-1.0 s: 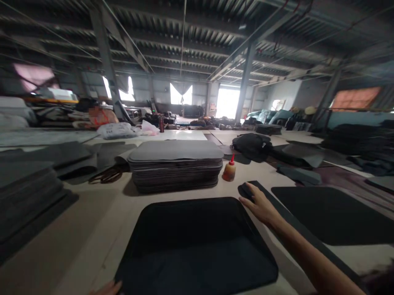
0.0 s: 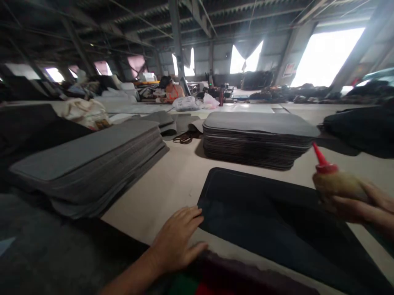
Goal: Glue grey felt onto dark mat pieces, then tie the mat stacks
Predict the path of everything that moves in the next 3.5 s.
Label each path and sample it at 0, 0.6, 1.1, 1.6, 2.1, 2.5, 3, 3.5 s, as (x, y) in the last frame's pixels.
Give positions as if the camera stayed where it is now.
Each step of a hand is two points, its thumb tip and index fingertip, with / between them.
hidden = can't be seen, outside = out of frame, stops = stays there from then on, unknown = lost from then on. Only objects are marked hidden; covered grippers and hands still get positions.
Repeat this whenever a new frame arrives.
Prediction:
glue bottle with red nozzle: (337, 187) (273, 215) (256, 223) (238, 220) (227, 221) (222, 219) (220, 217) (223, 213)
left hand: (204, 244)/(205, 219) (200, 223)/(203, 210) (198, 228)/(202, 210) (202, 232)/(203, 210) stops
right hand: (341, 189)/(336, 177) (275, 231)/(277, 202) (263, 218)/(264, 208) (242, 218)/(245, 207) (233, 218)/(234, 208) (228, 217)/(229, 209) (225, 214)/(225, 207) (228, 210)/(229, 204)

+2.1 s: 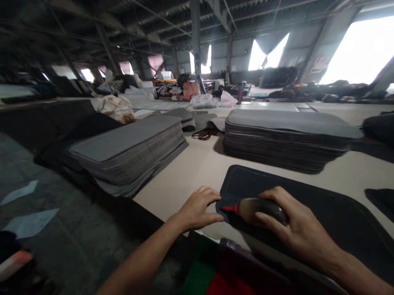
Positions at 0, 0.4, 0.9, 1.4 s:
glue bottle with red nozzle: (257, 211) (252, 210) (249, 207) (252, 205)
right hand: (260, 211)/(261, 202) (255, 209)/(255, 203) (252, 206)/(252, 201) (255, 204)/(256, 198)

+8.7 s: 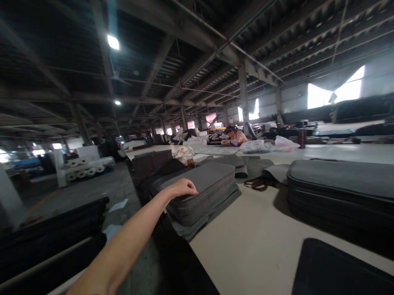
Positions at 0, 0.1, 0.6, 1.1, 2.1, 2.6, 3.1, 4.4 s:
grey felt sheet: (202, 175) (202, 175) (199, 176) (197, 176) (193, 174) (194, 173) (195, 173) (196, 164)
left hand: (198, 194)/(195, 194) (197, 195)/(195, 195) (194, 195)/(193, 192) (191, 199)/(190, 200) (189, 186)/(188, 188) (191, 187)/(190, 190) (189, 185)/(189, 187) (198, 156)/(191, 152)

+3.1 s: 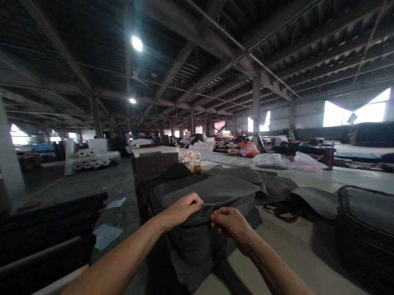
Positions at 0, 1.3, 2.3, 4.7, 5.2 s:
grey felt sheet: (211, 190) (212, 176) hidden hidden hidden
left hand: (203, 207)/(201, 209) (215, 168)/(206, 161) unknown
right hand: (211, 217)/(213, 222) (227, 182)/(229, 191) (215, 198)/(217, 188) unknown

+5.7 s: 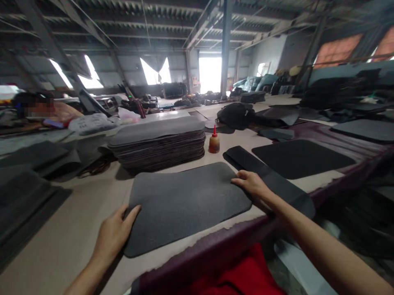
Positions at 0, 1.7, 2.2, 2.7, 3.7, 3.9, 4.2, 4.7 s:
left hand: (138, 206)/(135, 210) (134, 214)/(135, 208) (136, 220)/(134, 209) (161, 202)/(163, 198) (173, 188)/(166, 178) (172, 189)/(166, 178) unknown

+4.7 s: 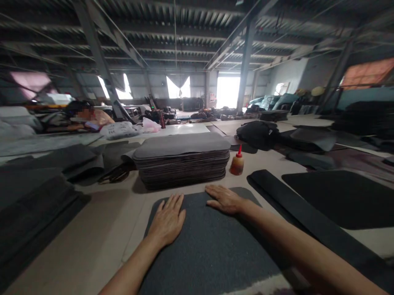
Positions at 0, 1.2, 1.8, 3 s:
grey felt sheet: (208, 236) (208, 236) (208, 236) (183, 70)
left hand: (182, 211)/(182, 196) (187, 224)/(181, 206) (173, 272)/(173, 240) (69, 89)/(88, 97)
right hand: (207, 203)/(205, 190) (245, 229)/(238, 208) (244, 268)/(232, 234) (261, 71)/(256, 72)

